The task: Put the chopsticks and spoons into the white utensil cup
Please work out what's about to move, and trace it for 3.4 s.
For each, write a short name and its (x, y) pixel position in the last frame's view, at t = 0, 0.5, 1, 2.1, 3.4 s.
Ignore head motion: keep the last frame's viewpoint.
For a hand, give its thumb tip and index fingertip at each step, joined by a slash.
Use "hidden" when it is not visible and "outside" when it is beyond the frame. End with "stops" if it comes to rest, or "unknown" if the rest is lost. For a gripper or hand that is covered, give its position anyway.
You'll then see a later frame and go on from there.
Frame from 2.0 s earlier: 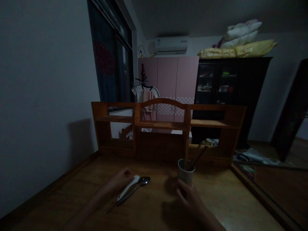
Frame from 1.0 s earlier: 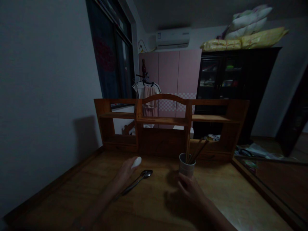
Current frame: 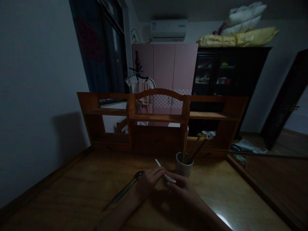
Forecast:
white ceramic spoon: (165, 173) (165, 176) (168, 178) (183, 141) hidden
left hand: (161, 178)/(167, 173) (162, 180)/(169, 172) (165, 179)/(172, 169) (163, 175)/(164, 181) (163, 174)/(163, 180)
right hand: (169, 183)/(164, 173) (167, 184)/(165, 182) (169, 183)/(169, 181) (194, 136)/(191, 135) (182, 153)/(177, 153)

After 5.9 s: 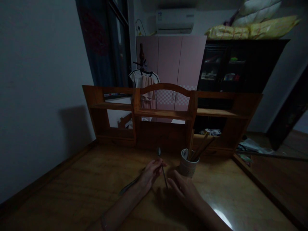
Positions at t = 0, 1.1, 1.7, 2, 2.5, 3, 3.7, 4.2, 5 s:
small slender metal spoon: hidden (170, 163) (164, 162) (161, 162) (161, 158) (185, 167) (196, 148) (188, 155) (186, 153)
right hand: (170, 180)/(170, 181) (170, 180)/(168, 183) (170, 179)/(170, 186) (171, 178)/(171, 187) (172, 176)/(171, 175) (182, 167)/(183, 170) (195, 141)/(196, 148) (186, 146)/(189, 153) (181, 149)/(188, 155)

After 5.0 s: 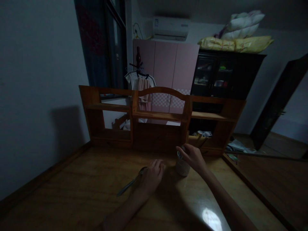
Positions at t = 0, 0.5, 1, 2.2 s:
large metal spoon: (132, 182) (129, 187) hidden (150, 172)
left hand: (162, 165)/(164, 163) (151, 170)/(145, 166) (149, 170)/(154, 162) (161, 169)/(162, 167)
right hand: (179, 148)/(184, 154) (193, 152)/(192, 147) (166, 178)/(164, 183) (168, 172)/(166, 180)

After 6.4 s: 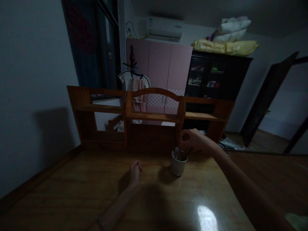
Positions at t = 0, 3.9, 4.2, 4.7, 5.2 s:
large metal spoon: (185, 146) (181, 156) stops
right hand: (181, 141)/(183, 140) (169, 186)/(167, 186) (166, 185)/(166, 187) (167, 185)/(163, 185) (164, 187)/(163, 189)

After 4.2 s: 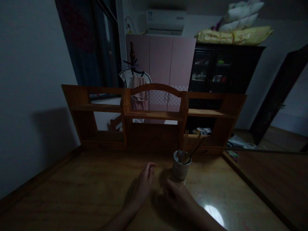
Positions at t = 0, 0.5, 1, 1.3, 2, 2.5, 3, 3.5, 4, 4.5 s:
left hand: (152, 168)/(155, 167) (161, 176)/(160, 177) (160, 178)/(162, 179) (161, 177)/(162, 178) (160, 180)/(161, 179) (160, 180)/(162, 180) (158, 183)/(162, 183) (161, 182)/(162, 182) stops
right hand: (167, 191)/(167, 194) (168, 190)/(163, 191) (165, 193)/(164, 195) (166, 193)/(164, 197) (166, 194)/(164, 197) stops

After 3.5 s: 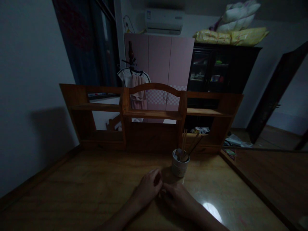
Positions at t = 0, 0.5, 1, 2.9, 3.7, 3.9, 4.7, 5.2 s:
large metal spoon: (182, 157) (182, 157) (182, 157) (182, 157) (180, 155) (170, 157) (147, 167) (147, 167)
white utensil cup: (180, 164) (180, 164) (180, 164) (180, 164) (179, 162) (173, 163) (165, 170) (167, 167)
bunch of wooden chopsticks: (189, 144) (189, 144) (189, 144) (189, 144) (186, 143) (174, 143) (146, 153) (145, 158)
left hand: (160, 180)/(161, 179) (158, 180)/(161, 179) (159, 180)/(162, 179) (153, 177)/(160, 175) (163, 172)/(159, 159) (165, 167)/(159, 152) (157, 162)/(159, 158) (157, 161)/(160, 156)
right hand: (165, 194)/(161, 195) (166, 193)/(161, 194) (166, 193)/(162, 195) (219, 161)/(215, 159) (174, 169)/(178, 157) (171, 172)/(173, 159) (169, 180)/(169, 158) (174, 176)/(172, 156)

